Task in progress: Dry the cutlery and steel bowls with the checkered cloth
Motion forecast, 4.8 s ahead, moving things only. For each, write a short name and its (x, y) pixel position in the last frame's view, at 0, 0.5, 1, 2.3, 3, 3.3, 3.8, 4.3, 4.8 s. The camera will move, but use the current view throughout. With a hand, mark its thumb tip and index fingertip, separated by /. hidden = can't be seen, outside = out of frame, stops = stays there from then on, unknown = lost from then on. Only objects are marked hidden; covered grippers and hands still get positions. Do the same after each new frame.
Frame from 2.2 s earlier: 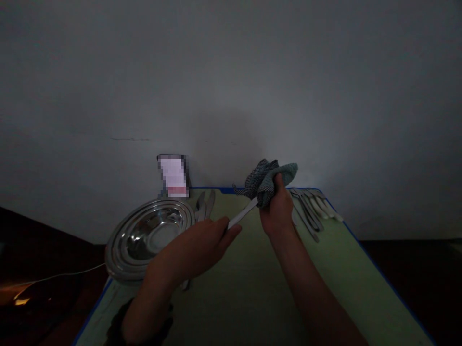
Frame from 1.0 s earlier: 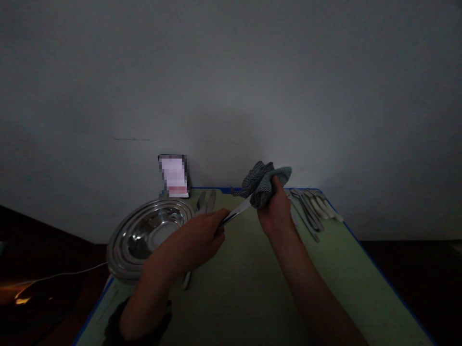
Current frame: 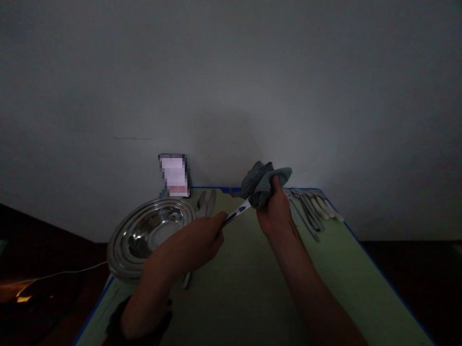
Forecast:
gray checkered cloth: (263, 183) (246, 188) (280, 178) (255, 187) (277, 180) (240, 194) (247, 192) (249, 190) (237, 229)
steel table knife: (244, 207) (236, 218) (256, 210) (244, 218) (253, 214) (246, 197) (251, 199) (261, 168) (207, 202)
left hand: (221, 231)/(226, 231) (233, 235)/(235, 232) (234, 236)/(226, 246) (236, 236)/(228, 246) (232, 245)/(224, 258) (234, 223)/(225, 239) (230, 222)/(226, 240) (213, 190)/(205, 202) (179, 174)/(175, 168)
right hand: (276, 174)/(263, 173) (258, 178)/(243, 188) (293, 169)/(279, 168) (266, 181)/(243, 190) (294, 177)/(271, 174) (253, 186)/(235, 196) (261, 185)/(239, 194) (252, 181)/(240, 189) (231, 229)/(229, 241)

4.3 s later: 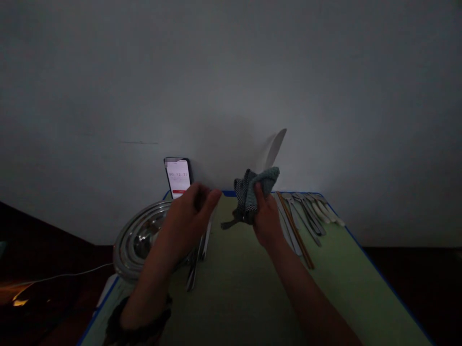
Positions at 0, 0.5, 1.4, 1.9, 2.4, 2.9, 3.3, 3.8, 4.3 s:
gray checkered cloth: (253, 192) (242, 230) (248, 215) (269, 213) (274, 214) (277, 207) (253, 219) (246, 228) (243, 203)
steel table knife: (265, 171) (213, 204) (229, 202) (220, 204) (223, 202) (216, 204) (222, 209) (222, 207) (250, 216)
left hand: (220, 192)/(211, 203) (189, 176)/(184, 171) (229, 194)/(220, 196) (188, 191)/(190, 195) (179, 187)/(179, 191) (171, 186)/(169, 187) (197, 188)/(195, 190) (207, 191)/(206, 194) (213, 191)/(216, 184)
right hand: (256, 184)/(244, 192) (236, 229)/(233, 242) (243, 214)/(239, 220) (264, 215)/(264, 221) (268, 216)/(270, 223) (271, 210)/(277, 218) (248, 217)/(254, 228) (238, 224)/(242, 233) (240, 193)/(237, 206)

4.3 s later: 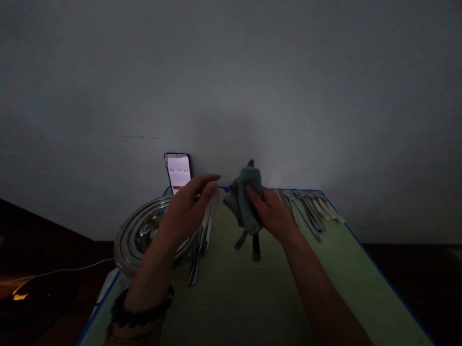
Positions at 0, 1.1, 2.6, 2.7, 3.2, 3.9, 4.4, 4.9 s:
gray checkered cloth: (246, 198) (244, 190) (256, 188) (243, 192) (270, 183) (246, 203) (229, 211) (229, 211)
steel table knife: (253, 211) (246, 199) (246, 213) (243, 207) (259, 210) (231, 180) (252, 185) (281, 211)
left hand: (216, 185)/(219, 179) (244, 212)/(239, 234) (247, 227)/(231, 246) (247, 221)/(234, 239) (252, 234)/(235, 254) (227, 199)/(215, 220) (254, 215)/(243, 234) (271, 227)/(270, 214)
right hand: (244, 188)/(240, 201) (259, 180)/(244, 190) (273, 179)/(254, 185) (261, 184)/(243, 193) (287, 173)/(274, 177) (250, 192)/(247, 199) (254, 186)/(247, 189) (278, 209)/(277, 213)

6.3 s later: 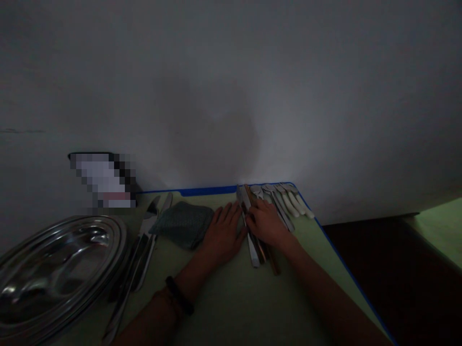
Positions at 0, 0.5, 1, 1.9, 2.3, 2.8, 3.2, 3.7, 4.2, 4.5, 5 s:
gray checkered cloth: (184, 224) (184, 224) (183, 217) (202, 206) (198, 205) (206, 202) (216, 196) (208, 210) (197, 218) (210, 210) (206, 211)
steel table knife: (154, 239) (154, 239) (154, 239) (154, 244) (152, 243) (170, 235) (182, 228) (184, 244) (188, 250) (199, 244) (196, 245)
left hand: (247, 228)/(243, 208) (250, 229)/(246, 209) (209, 235)/(210, 224) (162, 249)/(169, 231) (167, 246)/(173, 235) unknown
right hand: (248, 215)/(249, 216) (251, 214)/(254, 215) (231, 219)/(230, 216) (200, 222)/(205, 212) (198, 224)/(200, 209) (198, 231)/(203, 219) (226, 216)/(222, 211) (207, 229)/(204, 225) (191, 235)/(188, 228) (211, 216)/(205, 212) (197, 221)/(199, 214)

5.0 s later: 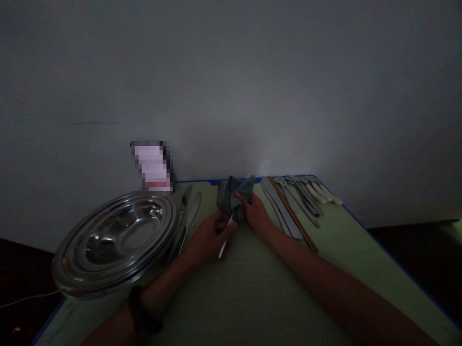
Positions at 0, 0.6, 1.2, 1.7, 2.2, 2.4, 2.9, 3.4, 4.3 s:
gray checkered cloth: (235, 196) (235, 194) (235, 195) (236, 197) (235, 196) (233, 198) (245, 195) (239, 199) (246, 197)
steel table knife: (231, 220) (230, 212) (230, 212) (231, 213) (232, 206) (233, 204) (236, 212) (233, 212) (237, 220)
left hand: (238, 224)/(234, 225) (231, 215)/(232, 224) (231, 213)/(231, 225) (234, 218)/(235, 223) (236, 212)/(234, 228) (234, 216)/(232, 229) (234, 222)/(235, 233) (236, 219)/(232, 235) (237, 230)/(236, 238)
right hand: (236, 193)/(234, 191) (236, 197)/(234, 193) (240, 193)/(235, 189) (242, 189)/(238, 191) (239, 194)/(236, 190) (237, 196)/(233, 191) (253, 185)/(244, 185) (236, 195)/(239, 190) (257, 185)/(246, 186)

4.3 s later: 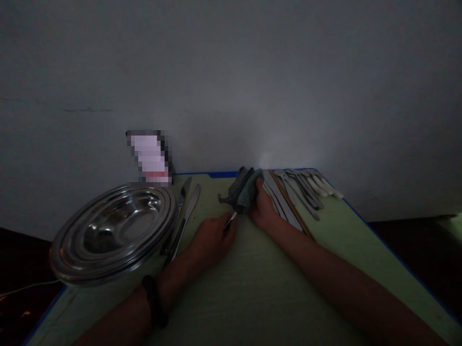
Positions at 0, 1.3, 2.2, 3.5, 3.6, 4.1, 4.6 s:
left hand: (235, 222)/(234, 230) (229, 212)/(228, 229) (231, 216)/(229, 229) (231, 209)/(229, 233) (231, 209)/(228, 234) (236, 212)/(227, 234) (230, 209)/(227, 233)
right hand: (256, 177)/(245, 178) (248, 183)/(242, 184) (239, 186)/(239, 182) (248, 178)/(242, 178) (245, 179)/(240, 179) (245, 180)/(241, 178) (240, 182)/(239, 178)

